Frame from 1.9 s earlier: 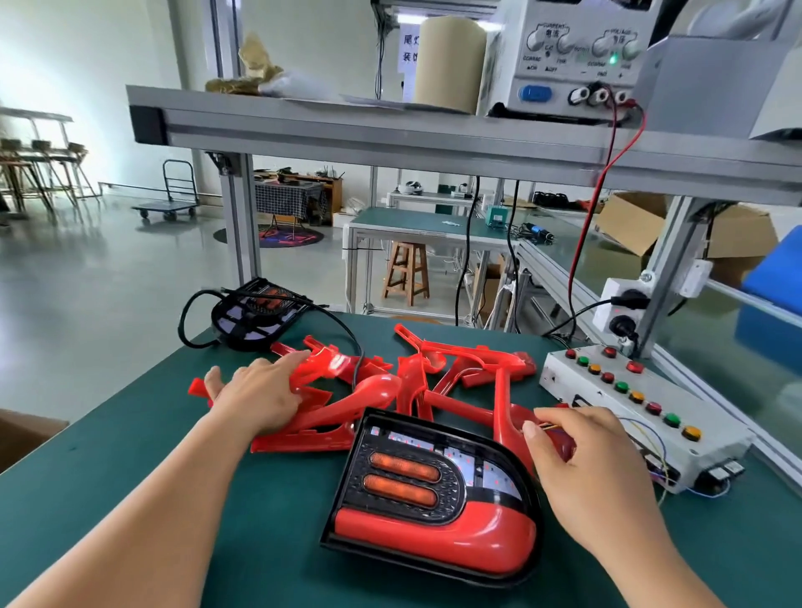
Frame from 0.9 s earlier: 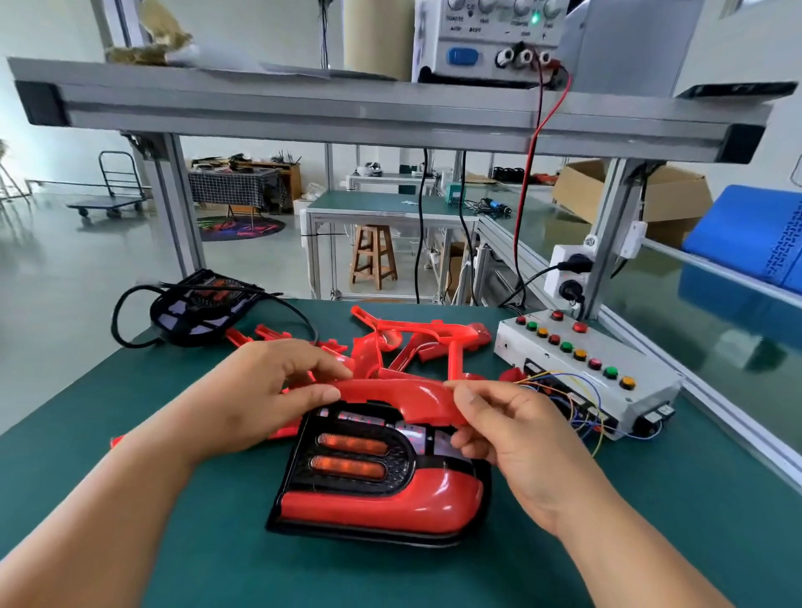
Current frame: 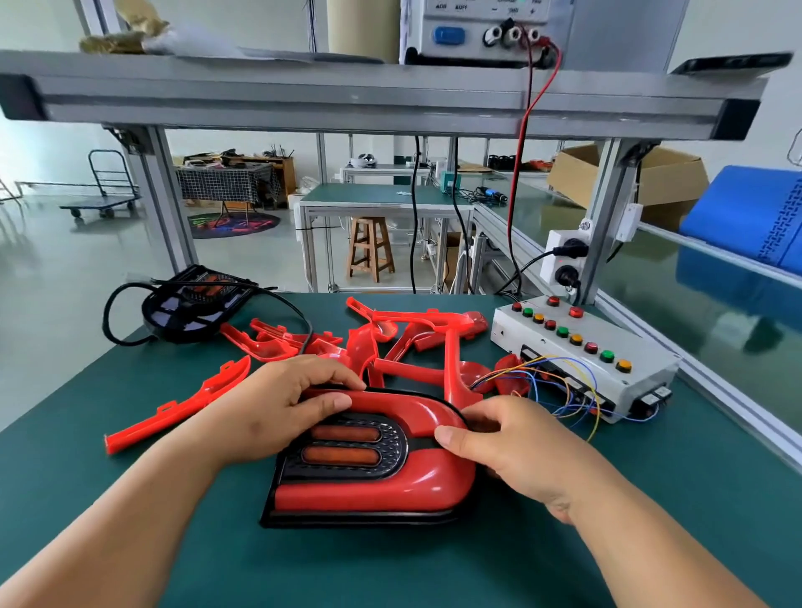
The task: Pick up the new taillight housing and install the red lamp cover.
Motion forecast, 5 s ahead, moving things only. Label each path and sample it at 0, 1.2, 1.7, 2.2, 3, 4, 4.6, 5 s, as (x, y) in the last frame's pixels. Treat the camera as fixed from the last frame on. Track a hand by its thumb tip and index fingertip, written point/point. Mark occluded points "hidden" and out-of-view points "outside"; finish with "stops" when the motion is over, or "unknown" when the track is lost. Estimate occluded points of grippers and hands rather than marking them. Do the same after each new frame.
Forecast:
black taillight housing: (373, 458) (372, 450) (382, 448) (380, 448) (380, 445) (377, 438) (363, 425) (363, 425)
red lamp cover: (401, 409) (397, 399) (398, 398) (397, 398) (400, 395) (396, 391) (371, 376) (371, 376)
red lamp cover: (388, 490) (385, 491) (394, 490) (393, 489) hidden hidden hidden (427, 443)
left hand: (349, 398)/(367, 394) (344, 407)/(357, 369) (312, 389)/(345, 375) (336, 384)/(350, 375) (335, 378)/(352, 377) (340, 381)/(348, 371) unknown
right hand: (430, 434)/(441, 429) (436, 416)/(432, 409) (442, 413)/(431, 423) (438, 418)/(435, 417) (435, 405)/(423, 415) (430, 402)/(424, 406) (443, 407)/(446, 410) (447, 382)/(440, 396)

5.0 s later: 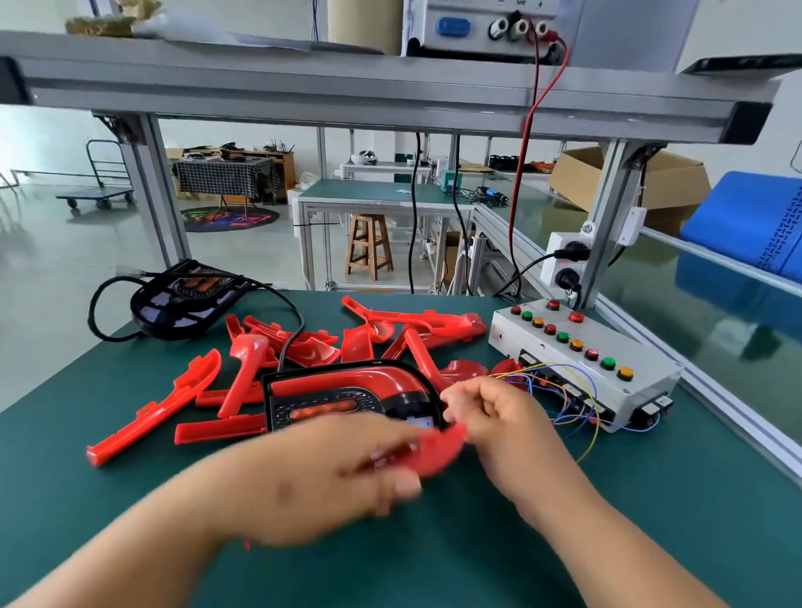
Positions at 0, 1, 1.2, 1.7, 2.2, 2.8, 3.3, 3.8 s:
black taillight housing: (351, 401) (365, 418) (361, 411) (369, 389) (380, 365) (392, 361) (345, 464) (376, 463)
red lamp cover: (363, 380) (371, 376) (370, 372) (386, 358) (402, 331) (409, 325) (369, 411) (394, 421)
red lamp cover: (420, 454) (391, 433) (375, 437) (378, 428) (386, 419) (398, 408) (360, 504) (388, 506)
left hand: (412, 426)/(436, 403) (307, 401)/(310, 404) (320, 385)/(319, 394) (331, 424)/(332, 345) (330, 414)/(342, 330) (343, 404)/(355, 346) (254, 490)/(309, 407) (267, 451)/(301, 364)
right hand: (443, 388)/(435, 402) (435, 397)/(429, 386) (421, 404)/(423, 402) (416, 413)/(454, 395) (436, 408)/(428, 381) (444, 385)/(441, 361) (399, 452)/(410, 454) (473, 353)/(463, 366)

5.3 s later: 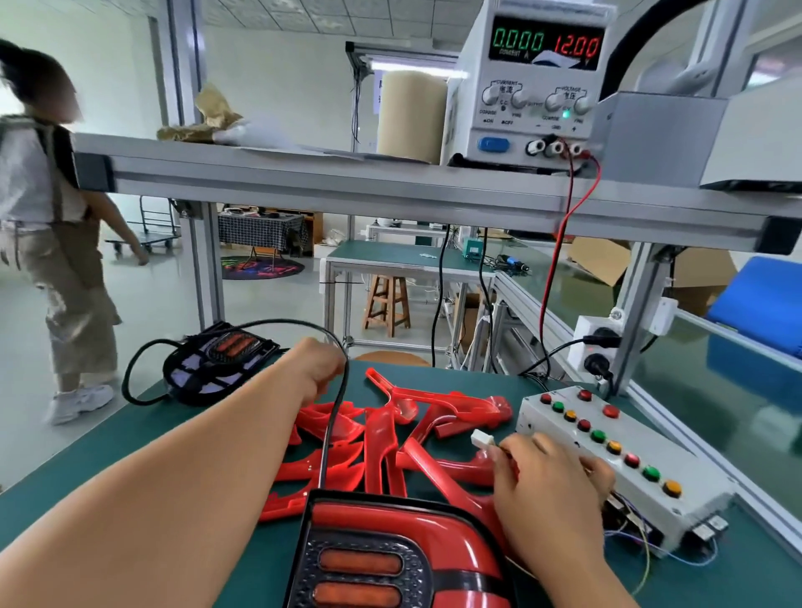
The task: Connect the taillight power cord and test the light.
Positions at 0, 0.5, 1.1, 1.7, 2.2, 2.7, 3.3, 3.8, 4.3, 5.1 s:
white test connector with colored wires: (484, 440) (493, 429) (447, 456) (449, 458) (453, 447) (420, 464) (411, 474) (425, 462) (414, 469) (414, 469)
black taillight power cord with white plug: (336, 341) (323, 300) (244, 470) (140, 528) (133, 543) (109, 569) (117, 570) (126, 558) (136, 538) (129, 528)
left hand: (335, 374)/(338, 368) (337, 280)/(364, 311) (205, 475)/(221, 479) (402, 439)/(396, 436) (352, 416)/(360, 398) (359, 438)/(355, 476) (381, 445)/(356, 495) (391, 464)/(400, 461) (325, 471)/(336, 475) (328, 468)/(340, 469)
right hand: (496, 438)/(500, 460) (510, 439)/(508, 453) (458, 465)/(469, 484) (469, 456)/(465, 469) (470, 453)/(466, 470) (441, 471)/(438, 476) (423, 474)/(422, 484) (434, 457)/(439, 473) (483, 452)/(517, 444) (459, 452)/(524, 402)

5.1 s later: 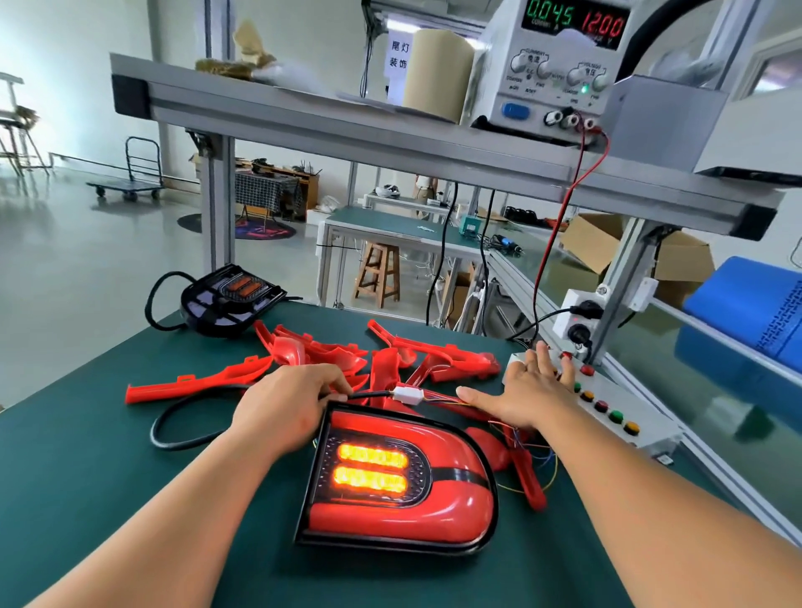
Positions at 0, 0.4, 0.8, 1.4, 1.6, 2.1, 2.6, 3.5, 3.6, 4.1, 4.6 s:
left hand: (340, 392)/(351, 392) (335, 394)/(353, 395) (338, 393)/(351, 397) (339, 395)/(352, 398) (338, 397)/(352, 401) (338, 399)/(351, 401) (322, 400)/(353, 400) (330, 400)/(352, 400) stops
right hand: (455, 387)/(512, 357) (457, 388)/(512, 360) (459, 388)/(511, 359) (461, 389)/(507, 360) (460, 390)/(508, 360) (472, 379)/(511, 369) (517, 400)/(558, 389) (509, 406)/(553, 397) stops

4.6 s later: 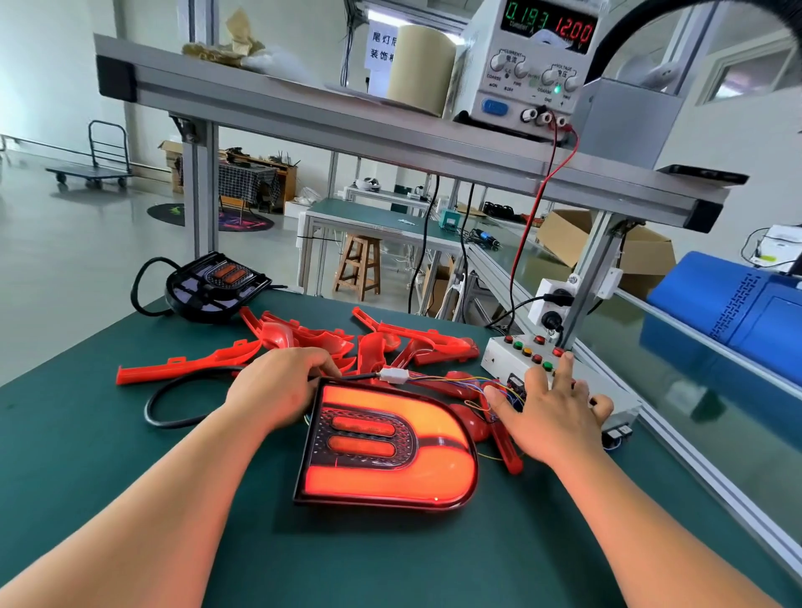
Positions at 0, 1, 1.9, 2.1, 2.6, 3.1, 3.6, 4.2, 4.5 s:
white test connector with colored wires: (401, 376) (401, 376) (401, 376) (401, 376) (401, 376) (401, 376) (401, 376) (401, 376) (411, 358)
black taillight power cord with white plug: (167, 392) (167, 392) (166, 391) (166, 392) (167, 390) (167, 390) (166, 389) (168, 391) (181, 380)
left hand: (322, 382)/(341, 380) (325, 382)/(340, 382) (327, 381)/(340, 380) (327, 382)/(339, 380) (326, 375)/(338, 374) (321, 378)/(338, 374) (324, 377)/(339, 374) (328, 375)/(340, 373) (337, 358)/(347, 349)
right hand: (490, 383)/(530, 375) (464, 379)/(512, 355) (465, 379)/(511, 355) (463, 380)/(509, 357) (449, 365)/(494, 340) (451, 356)/(497, 342) (451, 357)/(497, 341) (449, 347)/(475, 352) (407, 365)/(418, 366)

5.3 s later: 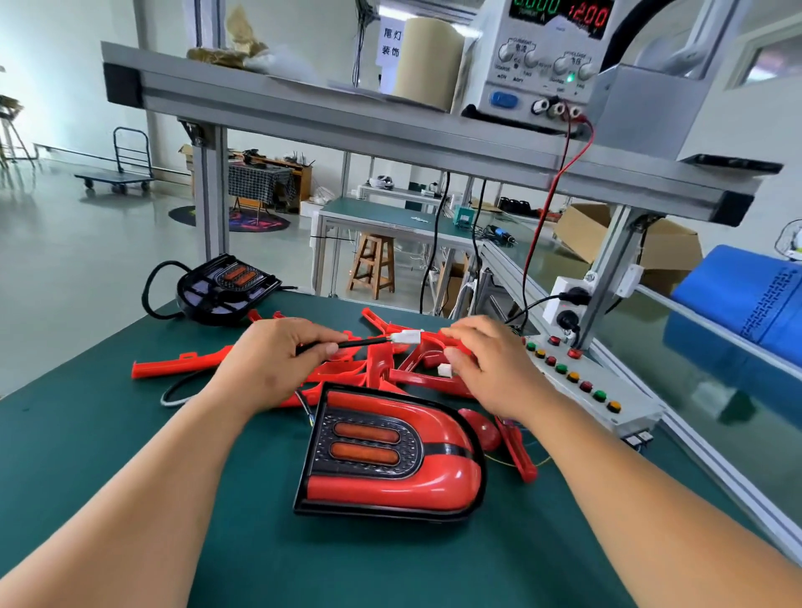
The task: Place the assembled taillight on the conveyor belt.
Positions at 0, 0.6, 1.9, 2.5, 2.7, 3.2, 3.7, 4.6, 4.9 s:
black taillight housing: (391, 451) (391, 451) (359, 368) (399, 412) (426, 435) (413, 414) (452, 386) (471, 374) (582, 388)
red lamp cover: (411, 414) (411, 414) (399, 346) (447, 415) (470, 445) (452, 420) (489, 399) (507, 380) (623, 400)
red lamp cover: (401, 491) (401, 491) (348, 378) (357, 423) (388, 449) (379, 428) (429, 392) (433, 369) (545, 384)
black taillight power cord with white plug: (188, 386) (315, 333) (328, 391) (221, 401) (261, 410) (259, 408) (275, 401) (443, 488) (565, 506)
left hand: (331, 346)/(348, 336) (254, 371)/(240, 293) (340, 336)/(364, 341) (379, 355)/(409, 354) (404, 390)/(425, 371) (390, 367)/(406, 348) (300, 363)/(320, 362) (415, 330)/(449, 365) (529, 331)/(545, 379)
right hand: (446, 345)/(440, 324) (438, 369)/(448, 401) (433, 403)/(478, 441) (468, 379)/(488, 381) (481, 345)/(499, 332) (475, 349)/(408, 379) (513, 359)/(453, 365) (523, 339)/(488, 352) (654, 390)/(611, 395)

